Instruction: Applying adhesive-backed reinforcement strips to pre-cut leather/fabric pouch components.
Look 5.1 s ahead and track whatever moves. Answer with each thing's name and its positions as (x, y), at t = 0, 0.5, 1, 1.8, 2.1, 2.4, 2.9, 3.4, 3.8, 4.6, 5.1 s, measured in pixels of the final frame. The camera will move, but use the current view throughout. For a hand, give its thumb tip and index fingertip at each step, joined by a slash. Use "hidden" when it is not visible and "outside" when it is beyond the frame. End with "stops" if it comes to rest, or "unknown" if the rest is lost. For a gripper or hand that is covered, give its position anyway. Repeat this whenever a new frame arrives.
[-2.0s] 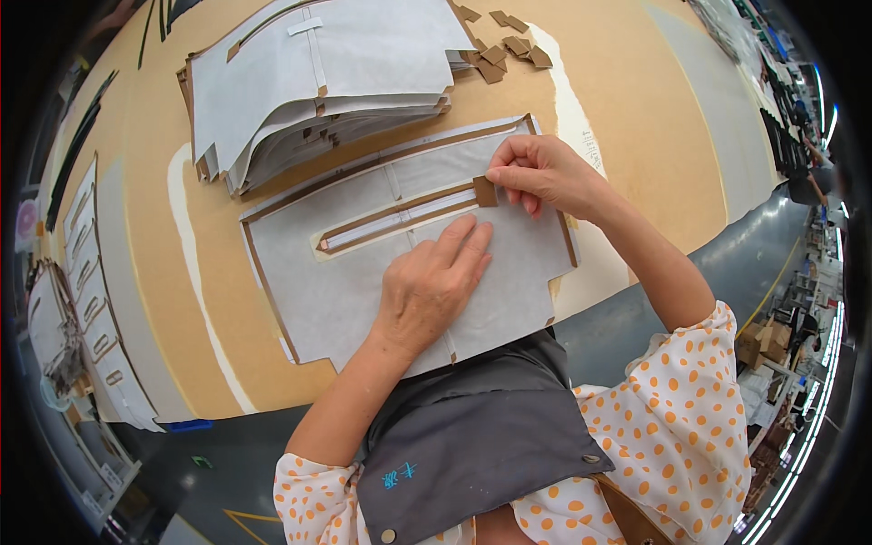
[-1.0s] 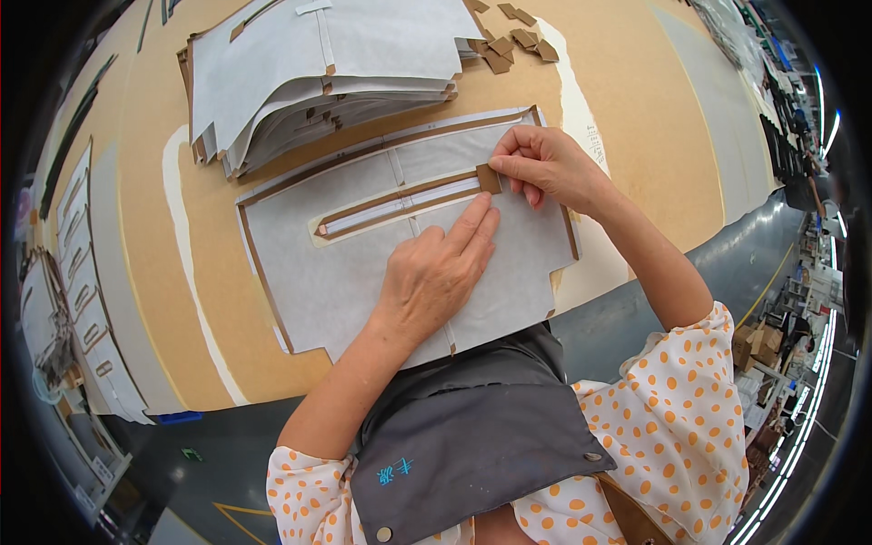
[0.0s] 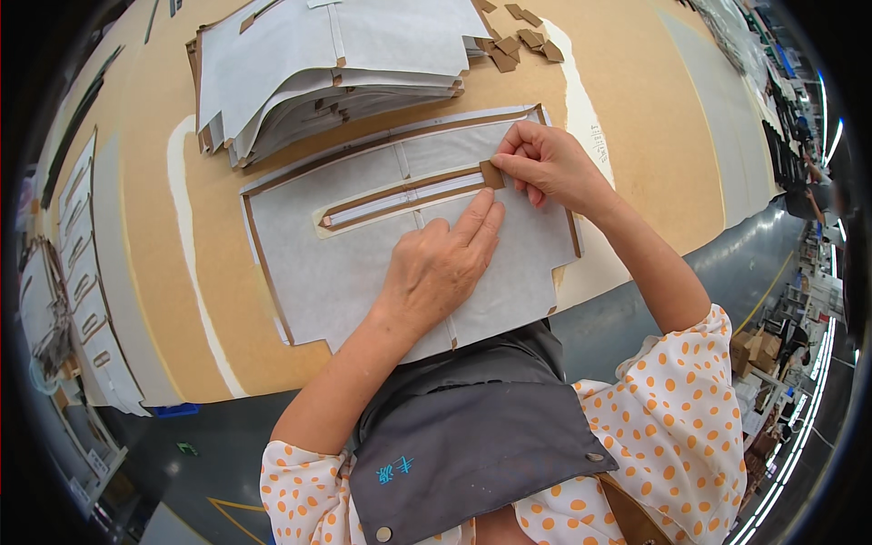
small brown reinforcement tab: hidden hidden hidden (396, 327) (380, 312) (341, 293) (311, 231) (318, 224) stops
left hand: (480, 243)/(493, 209) (468, 183)/(466, 163) (492, 161)/(464, 149) (324, 226)/(416, 209) (388, 293)/(382, 262) (342, 280)/(343, 270) (308, 224)/(308, 227) stops
right hand: (497, 158)/(507, 165) (509, 216)/(504, 176) (497, 227)/(492, 185) (414, 284)/(397, 268) (404, 289)/(410, 277) (381, 282)/(380, 260) (398, 284)/(367, 247) (394, 288)/(368, 247) (393, 287)/(370, 249) (388, 290)/(363, 247) (363, 295)/(340, 240)

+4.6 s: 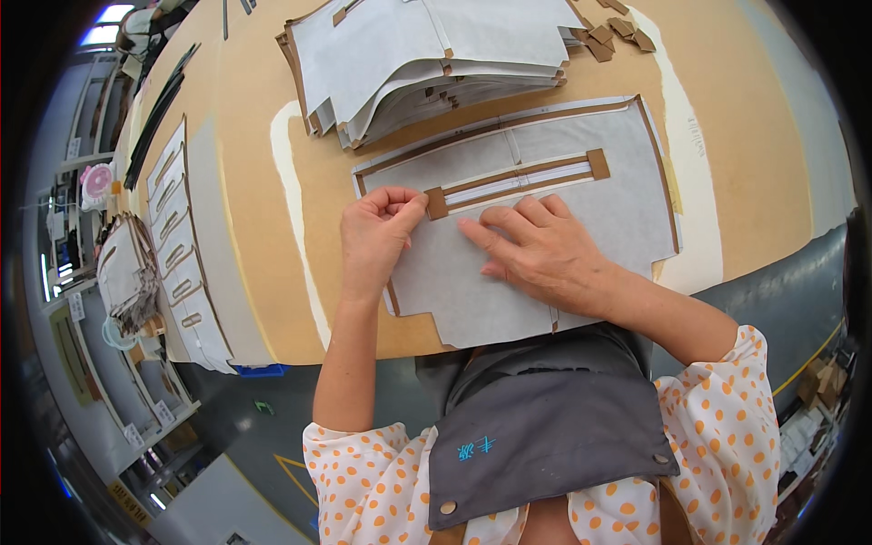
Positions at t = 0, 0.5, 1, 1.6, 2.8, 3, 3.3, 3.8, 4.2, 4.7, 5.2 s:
left hand: (423, 198)/(419, 198) (420, 198)/(418, 201) (426, 196)/(410, 195) (421, 203)/(406, 197) (457, 239)/(439, 193) (455, 230)/(438, 183) (455, 243)/(439, 195) (447, 230)/(435, 185) (443, 240)/(431, 199) (450, 236)/(437, 192) (444, 230)/(432, 189)
right hand: (494, 270)/(473, 227) (469, 273)/(451, 219) (466, 268)/(451, 215) (504, 250)/(487, 204) (629, 217)/(611, 144) unknown

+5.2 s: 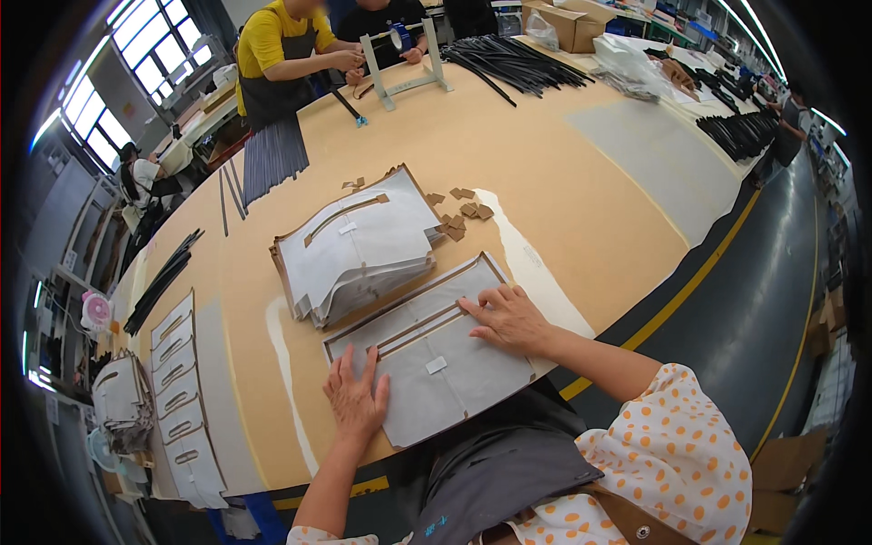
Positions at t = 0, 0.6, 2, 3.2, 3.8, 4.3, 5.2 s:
grey slotted pouch panel with brown trim: (429, 349) (434, 348) (367, 237) (248, 270) stops
grey slotted pouch panel with brown trim: (193, 466) (193, 466) (193, 466) (187, 468) (189, 467) (182, 467) (169, 462)
row of overlapping grey pouch panels: (176, 371) (176, 371) (176, 371) (176, 371) (180, 392) (177, 377) (179, 378)
small brown reinforcement tab: (463, 305) (463, 305) (395, 198) hidden hidden hidden hidden
small brown reinforcement tab: (373, 353) (373, 353) (318, 240) (217, 270) stops
left hand: (385, 381)/(373, 353) (377, 370)/(350, 338) (297, 266)/(281, 261) (235, 473)/(223, 469) (233, 478)/(228, 469) (238, 480)/(231, 469) (236, 473)/(227, 464)
right hand: (474, 335)/(464, 303) (489, 257)/(495, 235) (418, 179)/(420, 174) (214, 352)/(205, 343) (203, 347)/(202, 339) (211, 345)/(208, 338) (200, 345)/(198, 342)

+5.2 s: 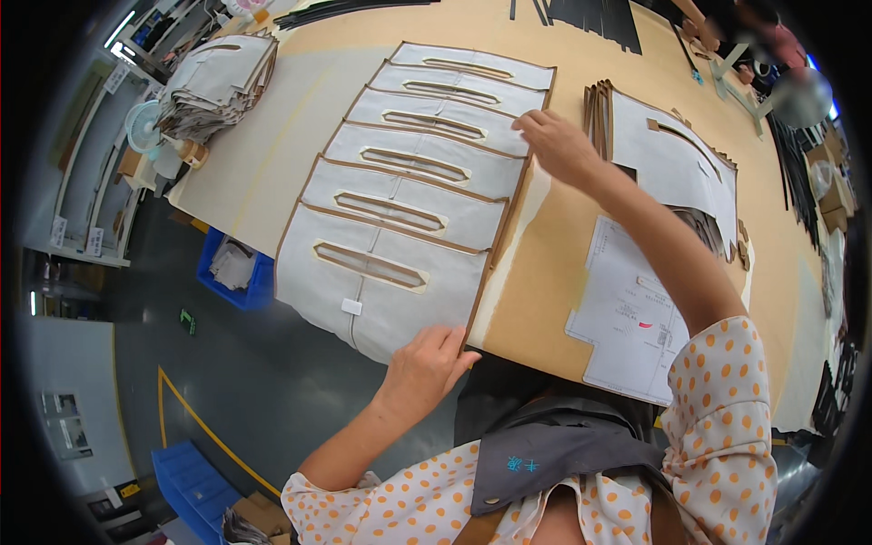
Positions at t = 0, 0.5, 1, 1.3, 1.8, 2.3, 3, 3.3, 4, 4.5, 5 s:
grey slotted pouch panel with brown trim: (365, 289) (369, 291) (358, 321) (438, 406) (612, 318) (627, 323) (623, 334) (615, 334) (608, 326) (610, 312) (610, 312)
handful of brown tabs: hidden hidden hidden hidden (744, 262) (744, 262) (744, 262) (744, 262) (744, 262) (738, 255) (717, 340)
left hand: (472, 357)/(462, 334) (486, 372)/(481, 346) unknown
right hand: (524, 137)/(520, 129) (476, 269)/(487, 250) (416, 315)/(408, 301) (528, 354)/(525, 344) (718, 290)/(713, 285) (711, 316)/(722, 299) (712, 320)/(726, 302) (710, 322)/(728, 306) (704, 332)/(713, 319) (732, 259)/(734, 248) (708, 345)/(716, 333)

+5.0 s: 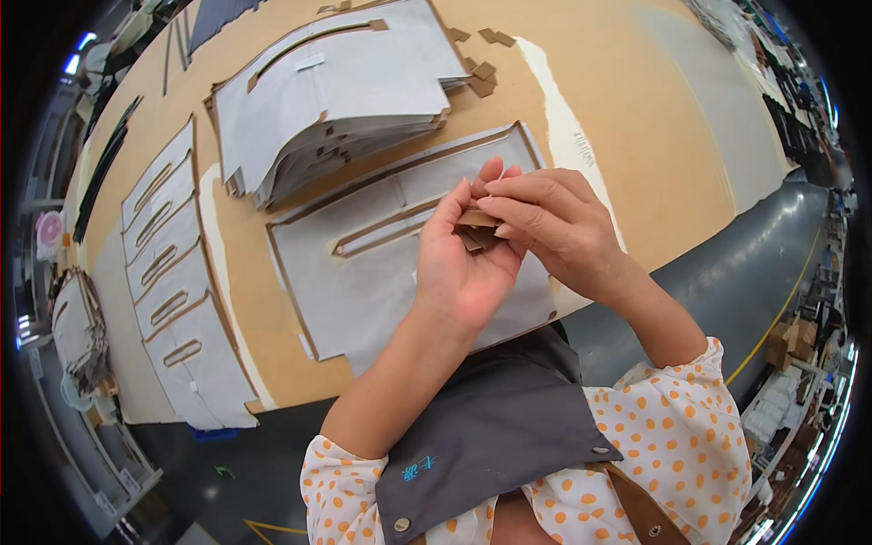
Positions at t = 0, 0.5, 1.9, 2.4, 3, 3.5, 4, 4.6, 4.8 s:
grey slotted pouch panel with brown trim: (409, 252) (409, 252) (409, 252) (409, 252) (581, 260) (594, 259) (601, 253) stops
handful of brown tabs: (477, 228) (468, 270) hidden hidden hidden hidden hidden hidden hidden
small brown reinforcement tab: hidden hidden (564, 220) (659, 231) (664, 236) (661, 236) (671, 224) (648, 210) (644, 212)
left hand: (458, 186)/(490, 162) (450, 229)/(480, 206) (517, 233)/(521, 223) (560, 272)/(567, 254) (508, 306)/(536, 268) (503, 299)/(529, 257) (537, 286)/(558, 251) (627, 260)/(641, 235) (628, 261)/(641, 235)
right hand: (510, 222)/(491, 204) (528, 234)/(516, 205) (569, 223)/(567, 213) (662, 230)/(662, 225) (667, 232)/(670, 231) (666, 232)/(668, 229) (678, 220)/(677, 216) (651, 197)/(654, 205) (644, 198)/(650, 205)

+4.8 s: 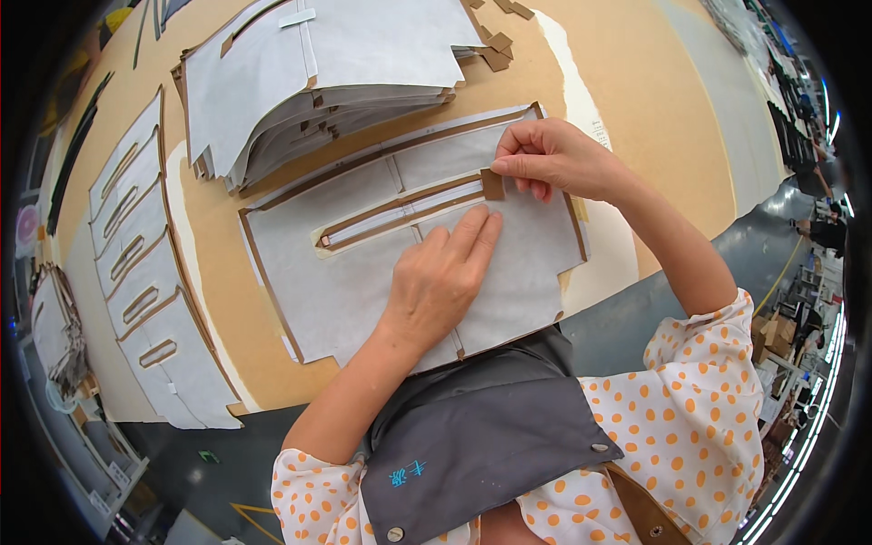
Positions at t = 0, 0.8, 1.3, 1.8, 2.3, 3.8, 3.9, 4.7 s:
left hand: (470, 254)/(488, 218) (468, 255)/(490, 219) (471, 254)/(492, 218) (471, 253)/(492, 219) (470, 245)/(491, 213) (330, 248)/(384, 224) (329, 255)/(383, 230) (350, 305)/(354, 288)
right hand: (493, 163)/(511, 173) (492, 160)/(506, 173) (492, 161)/(507, 170) (492, 158)/(508, 168) (489, 156)/(507, 162) (408, 301)/(392, 279) (396, 310)/(380, 285) (376, 293)/(371, 274)

